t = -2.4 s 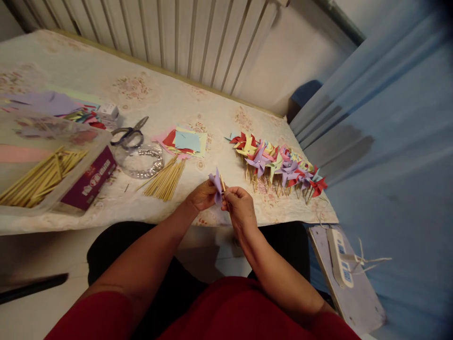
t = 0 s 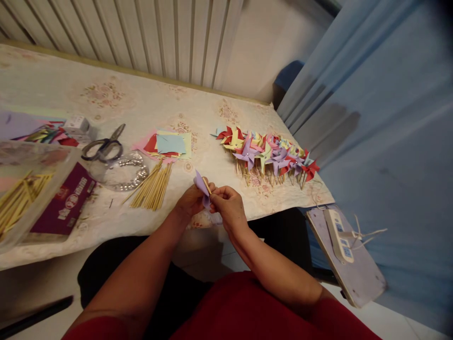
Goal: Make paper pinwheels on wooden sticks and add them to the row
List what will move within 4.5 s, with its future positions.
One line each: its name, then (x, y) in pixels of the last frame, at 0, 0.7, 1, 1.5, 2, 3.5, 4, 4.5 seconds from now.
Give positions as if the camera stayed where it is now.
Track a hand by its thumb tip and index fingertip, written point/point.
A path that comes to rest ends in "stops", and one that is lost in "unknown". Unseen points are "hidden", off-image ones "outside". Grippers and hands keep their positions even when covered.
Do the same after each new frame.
purple paper pinwheel on a wooden stick: (204, 188) (205, 188) (205, 188) (207, 187) (207, 187) (207, 181) (200, 175) (200, 175)
left hand: (211, 189)/(202, 191) (210, 190)/(204, 191) (210, 190)/(204, 191) (212, 188)/(209, 191) (211, 189)/(210, 189) (206, 181)/(203, 176) (199, 174)/(197, 168) (199, 173)/(197, 170)
right hand: (210, 195)/(214, 196) (210, 195)/(215, 196) (211, 196)/(214, 198) (212, 195)/(215, 196) (212, 195)/(215, 196) (215, 196)/(216, 194) (224, 197)/(221, 198) (223, 197)/(221, 200)

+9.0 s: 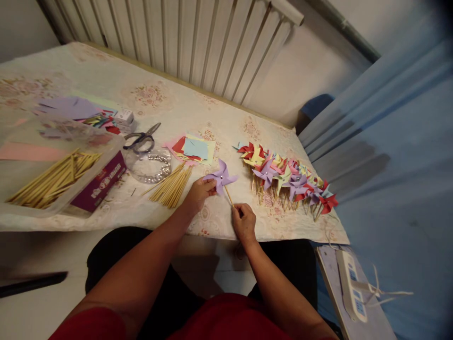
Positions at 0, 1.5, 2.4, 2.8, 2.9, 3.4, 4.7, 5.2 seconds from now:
left hand: (219, 181)/(217, 182) (223, 183)/(220, 185) (221, 181)/(219, 181) (222, 182)/(219, 181) (221, 182)/(219, 181) (214, 175)/(216, 175) (211, 176)/(208, 176) (211, 176)/(209, 172)

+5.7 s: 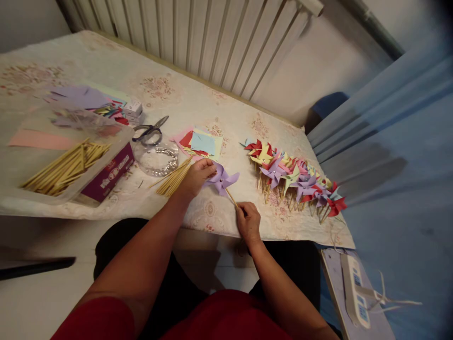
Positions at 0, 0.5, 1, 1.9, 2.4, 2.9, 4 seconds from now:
purple paper pinwheel on a wooden stick: (222, 179) (222, 180) (221, 179) (222, 179) (222, 178) (234, 171) (223, 166)
left hand: (218, 168)/(215, 168) (219, 170)/(213, 173) (218, 170)/(213, 173) (217, 170)/(213, 172) (218, 170)/(213, 173) (213, 170)/(212, 172) (229, 182)/(226, 183)
right hand: (239, 207)/(235, 209) (239, 207)/(235, 208) (239, 207)/(236, 208) (239, 207)/(235, 208) (239, 207)/(235, 208) (242, 204)/(239, 205) (234, 199)/(231, 200)

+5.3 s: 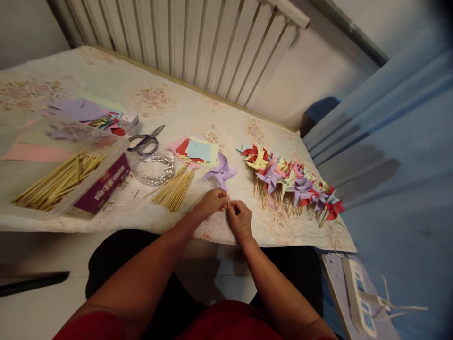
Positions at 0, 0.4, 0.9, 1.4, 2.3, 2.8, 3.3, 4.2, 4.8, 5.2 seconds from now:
purple paper pinwheel on a wooden stick: (222, 172) (220, 170) (219, 167) (223, 165) (224, 165) (224, 165) (224, 165) (231, 165) stops

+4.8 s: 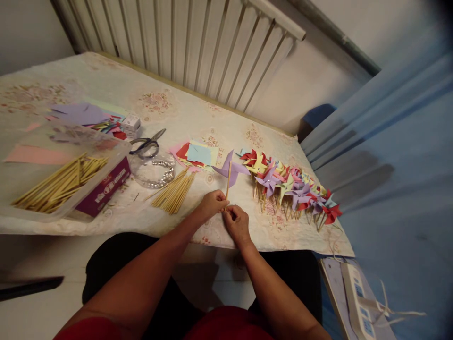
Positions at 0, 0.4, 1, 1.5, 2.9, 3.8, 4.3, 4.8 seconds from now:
purple paper pinwheel on a wooden stick: (231, 169) (231, 169) (231, 169) (231, 169) (226, 176) stops
left hand: (229, 202)/(225, 202) (228, 203)/(225, 202) (228, 203)/(224, 202) (228, 202)/(224, 202) (232, 210)/(227, 211) stops
right hand: (226, 211)/(224, 214) (226, 211)/(224, 214) (225, 211)/(223, 214) (226, 211)/(224, 215) (228, 215)/(227, 220) (228, 221)/(226, 223) stops

